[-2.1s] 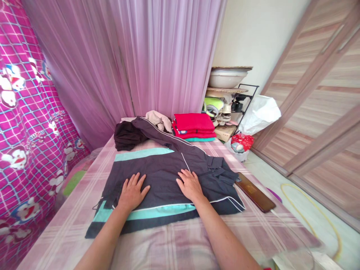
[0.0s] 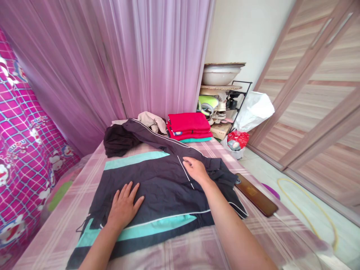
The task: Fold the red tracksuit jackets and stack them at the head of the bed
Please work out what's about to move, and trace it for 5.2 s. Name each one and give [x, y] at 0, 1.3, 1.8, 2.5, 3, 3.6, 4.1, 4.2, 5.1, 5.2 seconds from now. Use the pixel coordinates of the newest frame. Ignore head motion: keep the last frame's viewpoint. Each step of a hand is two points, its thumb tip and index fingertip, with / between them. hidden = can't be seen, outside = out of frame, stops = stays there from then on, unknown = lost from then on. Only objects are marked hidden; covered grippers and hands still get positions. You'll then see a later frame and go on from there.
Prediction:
dark navy tracksuit jacket with teal panels: [160, 191] [167, 182] [163, 186] [163, 197] [163, 194] [160, 193] [164, 198] stops
right hand: [183, 163]/[181, 159] [197, 153]/[195, 152] [177, 156]/[177, 139] [194, 174]/[190, 175] [223, 186]/[218, 186] [193, 159]/[192, 150] [205, 181]/[200, 181] [205, 179]/[203, 181] [201, 166]/[199, 158] [199, 166]/[199, 161]

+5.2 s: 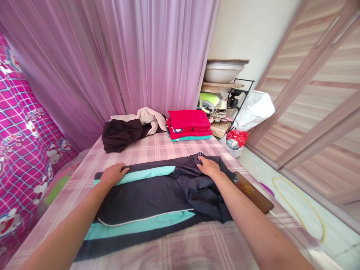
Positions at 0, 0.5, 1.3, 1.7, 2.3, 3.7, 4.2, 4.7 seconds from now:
left hand: [128, 169]/[125, 169] [127, 167]/[123, 170] [130, 177]/[133, 168] [130, 177]/[130, 168] [162, 177]/[162, 166] unknown
right hand: [198, 165]/[198, 159] [200, 152]/[198, 145] [185, 166]/[184, 159] [210, 173]/[215, 178] [212, 169]/[215, 174] [197, 165]/[194, 165] [193, 155]/[193, 157] [194, 154]/[193, 157]

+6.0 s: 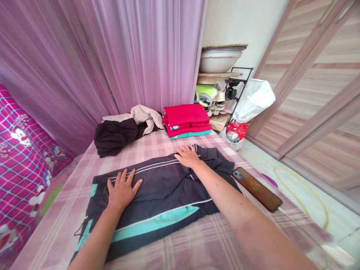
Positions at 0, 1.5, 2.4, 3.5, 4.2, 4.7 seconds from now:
dark navy tracksuit jacket with teal panels: [160, 191] [158, 193] [153, 211] [153, 211] [153, 211] [158, 212]
left hand: [139, 180]/[133, 169] [140, 180]/[133, 169] [142, 176]/[136, 169] [131, 182]/[129, 171] [87, 193]/[91, 193] [94, 200]/[90, 211]
right hand: [176, 155]/[177, 149] [173, 162]/[173, 155] [162, 168]/[163, 160] [148, 184]/[149, 173] stops

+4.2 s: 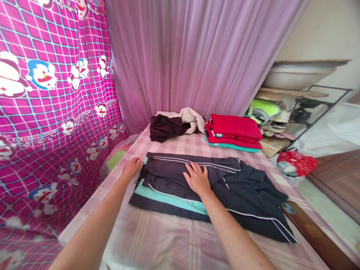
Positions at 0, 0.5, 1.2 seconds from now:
dark navy tracksuit jacket with teal panels: [205, 189] [206, 188] [202, 198]
left hand: [141, 159]/[142, 161] [144, 166]/[140, 172] [140, 192]/[129, 199]
right hand: [185, 172]/[186, 164] [186, 172]/[186, 165] [192, 179]/[190, 170]

